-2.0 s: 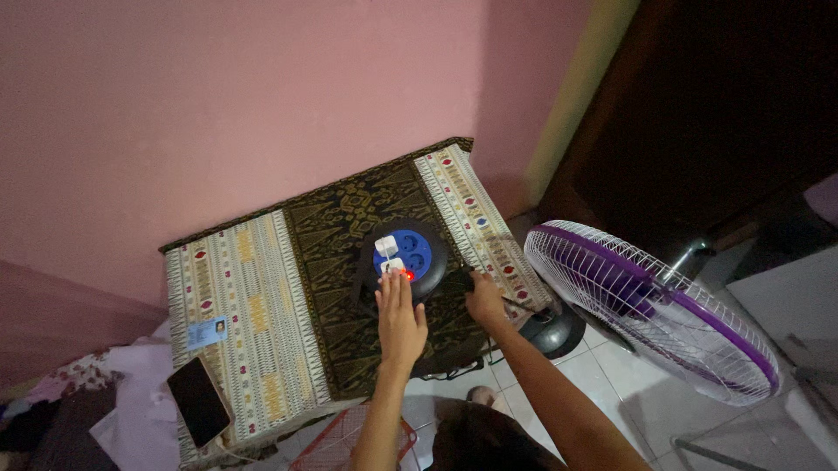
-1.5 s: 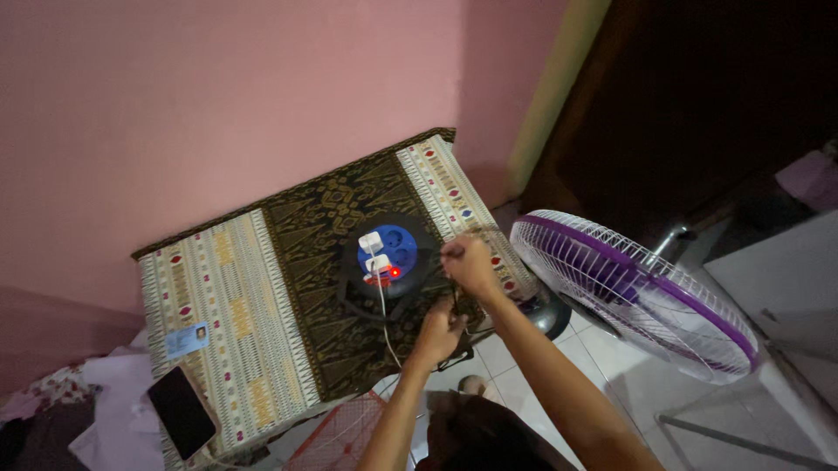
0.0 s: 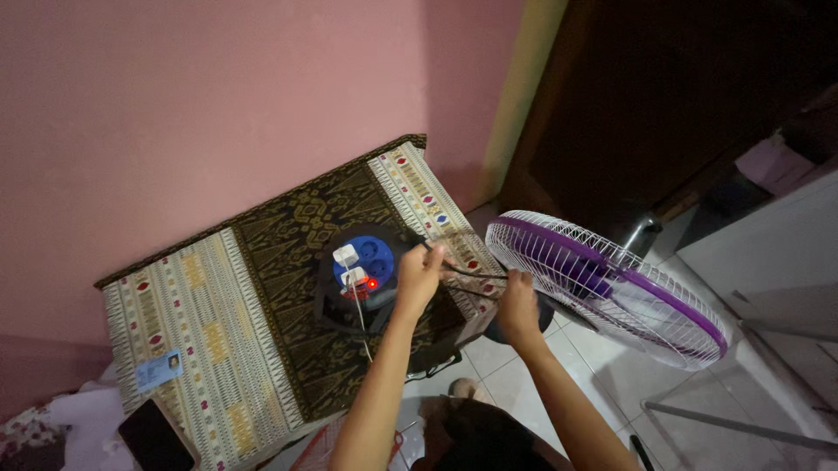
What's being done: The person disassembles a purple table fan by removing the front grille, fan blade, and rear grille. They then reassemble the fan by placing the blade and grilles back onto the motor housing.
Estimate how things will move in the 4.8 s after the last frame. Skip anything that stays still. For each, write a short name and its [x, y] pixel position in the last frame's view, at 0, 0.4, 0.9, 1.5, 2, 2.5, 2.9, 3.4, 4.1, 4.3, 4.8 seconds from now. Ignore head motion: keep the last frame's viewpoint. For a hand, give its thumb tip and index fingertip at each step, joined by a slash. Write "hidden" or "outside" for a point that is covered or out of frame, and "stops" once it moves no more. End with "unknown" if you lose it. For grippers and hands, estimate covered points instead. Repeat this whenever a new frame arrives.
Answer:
black and blue extension cord reel: [363, 270] [363, 270] [363, 270] [363, 270] [363, 270] [356, 285] [399, 273] [413, 260] [422, 256] stops
black fan power cord: [465, 272] [457, 270] [434, 264] [454, 262] [474, 251] stops
left hand: [441, 247]/[449, 247] [428, 255]/[429, 256] [404, 261]/[405, 258] [406, 275]/[386, 262] [317, 312]/[304, 318] [340, 332]/[337, 335] [392, 321]/[383, 320] [406, 317]/[398, 321] [492, 278]/[486, 266] [533, 276]/[533, 266] [605, 265]/[610, 250]
right hand: [511, 297]/[512, 276] [482, 301]/[487, 271] [460, 266]/[455, 257] [440, 286]/[438, 261] [429, 285]/[429, 258] [416, 277]/[416, 255] [424, 245]/[419, 242] [441, 250]/[441, 245] [492, 293]/[490, 284] [530, 293]/[532, 284] [631, 278]/[638, 263]

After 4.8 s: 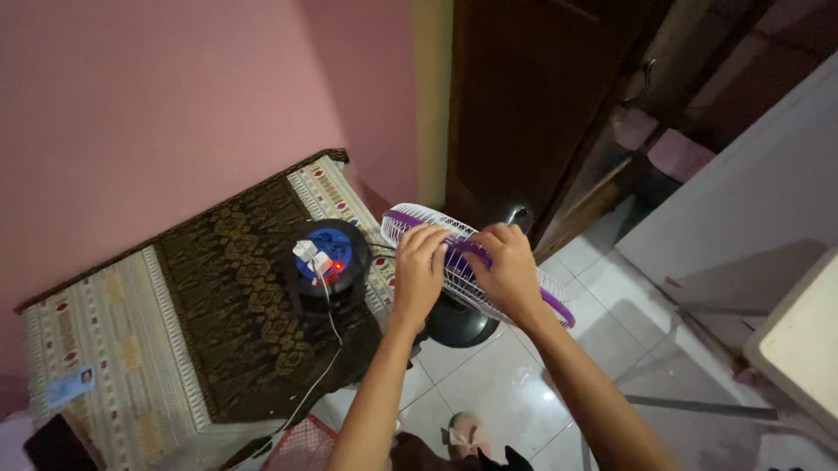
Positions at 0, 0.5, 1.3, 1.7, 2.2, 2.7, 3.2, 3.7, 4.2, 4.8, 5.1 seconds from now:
left hand: [445, 245]/[448, 231] [449, 246]/[453, 235] [454, 248]/[452, 244] [454, 249]/[453, 246] [456, 272]/[455, 236] [456, 258]/[448, 239] [457, 253]/[453, 235] [456, 256]/[439, 251] [476, 265]/[457, 254] [468, 275]/[454, 260] [466, 277]/[453, 259]
right hand: [468, 255]/[471, 241] [462, 249]/[465, 248] [457, 256]/[465, 254] [457, 262]/[468, 250] [465, 256]/[470, 249] [464, 258]/[470, 254] [483, 269]/[491, 255] [481, 265]/[492, 255] [482, 259]/[491, 249] [481, 261]/[489, 254] [478, 260]/[487, 255]

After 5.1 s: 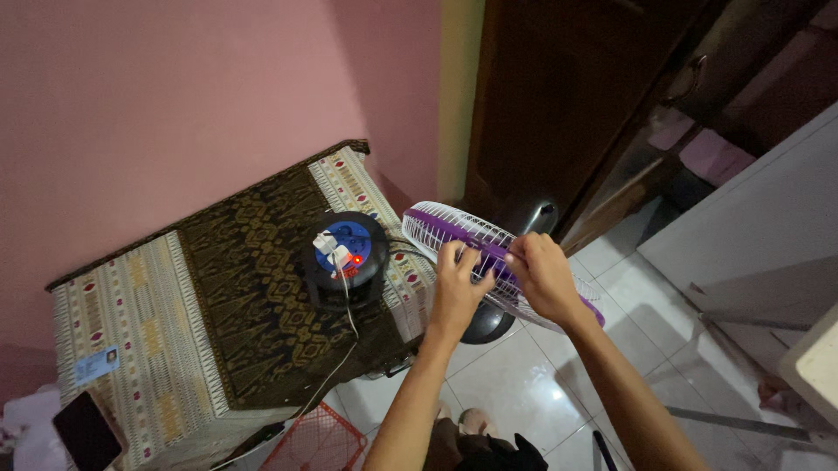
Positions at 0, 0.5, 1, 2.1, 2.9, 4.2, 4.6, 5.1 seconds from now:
white wire front fan grille: [494, 280] [490, 282] [489, 282] [492, 286] [484, 295] [468, 312] [453, 326] [401, 355]
left hand: [492, 274]/[479, 255] [497, 279]/[482, 260] [498, 281]/[484, 265] [492, 276]/[478, 267] [487, 296]/[470, 296] [476, 320]/[452, 318] [453, 331]/[426, 330] [397, 371]/[361, 372]
right hand: [506, 258]/[515, 252] [487, 260]/[492, 245] [489, 262]/[491, 243] [494, 262]/[495, 245] [499, 253]/[498, 243] [491, 258]/[500, 242] [485, 268]/[492, 249] [454, 305]/[460, 282]

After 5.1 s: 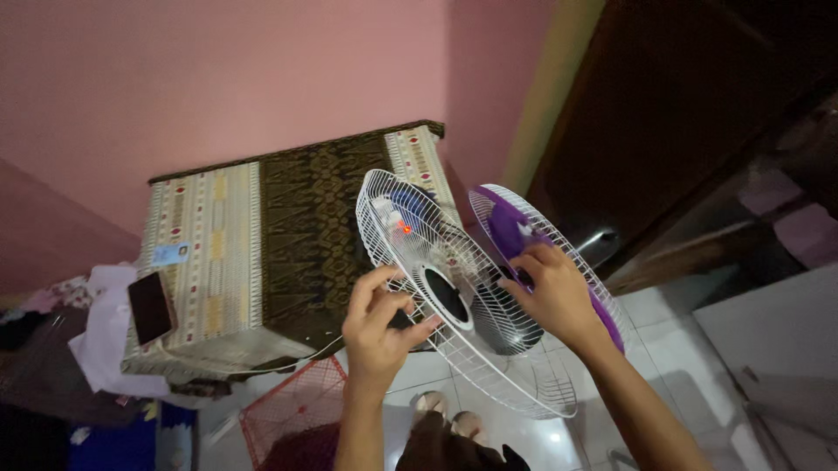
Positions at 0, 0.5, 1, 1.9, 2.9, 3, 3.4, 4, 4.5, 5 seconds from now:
white wire front fan grille: [452, 298] [406, 276] [384, 256] [303, 214] [301, 213] [300, 214] [304, 216] [300, 219] [299, 217] [295, 213]
left hand: [439, 318]/[408, 308] [350, 311]/[325, 312] [254, 366]/[270, 312] [246, 287]/[239, 286] [240, 275]/[236, 274] [237, 274]/[231, 272] [242, 282]/[239, 283] [197, 271]/[194, 266] [206, 266]/[184, 247] [213, 273]/[188, 260]
right hand: [503, 284]/[514, 265] [442, 359]/[429, 345] [410, 385]/[423, 373] [315, 283]/[306, 278] [292, 276]/[285, 272] [290, 276]/[280, 271] [295, 283]/[294, 277] [279, 279]/[274, 277] [282, 288]/[276, 285] [275, 285]/[268, 281]

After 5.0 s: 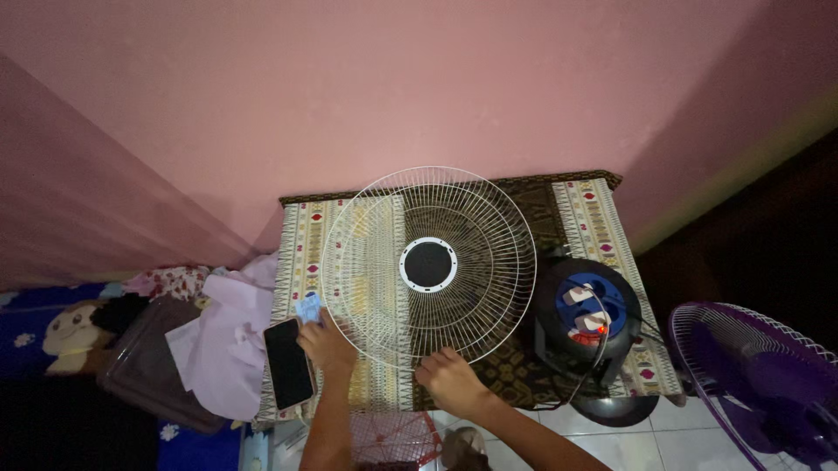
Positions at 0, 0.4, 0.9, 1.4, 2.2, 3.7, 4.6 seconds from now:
white wire front fan grille: [428, 264] [423, 265] [423, 266] [423, 267] [428, 265] [477, 305] [477, 305]
black smartphone: [288, 364] [288, 364] [279, 364] [302, 340] [310, 346] [454, 459] hidden
left hand: [342, 328]/[318, 308] [329, 328]/[307, 315] [301, 342]/[254, 352] [325, 318]/[275, 323] [322, 327]/[301, 331] [460, 462]/[453, 454] [496, 410]/[494, 401]
right hand: [436, 386]/[429, 380] [432, 385]/[428, 381] [427, 385]/[429, 382] [430, 387]/[431, 384] [432, 386]/[432, 380] [463, 458]/[463, 446] [500, 404]/[493, 390]

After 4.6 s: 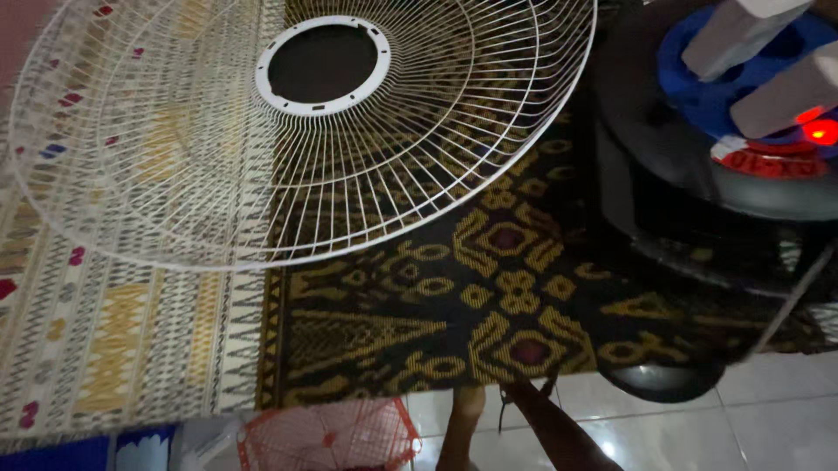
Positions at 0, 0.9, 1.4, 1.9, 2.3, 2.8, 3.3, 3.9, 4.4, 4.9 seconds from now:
black and blue extension cord reel: [733, 111] [733, 111] [733, 111] [733, 111] [733, 111] [733, 134] [779, 134] [837, 134] outside outside
left hand: [486, 359]/[483, 347] [505, 417]/[501, 399] outside/[601, 465] outside outside [641, 261]/[560, 230] [687, 281]/[617, 222] [776, 305]/[667, 269] unknown
right hand: [492, 351]/[482, 331] [498, 460]/[505, 422] outside outside outside outside outside outside outside outside

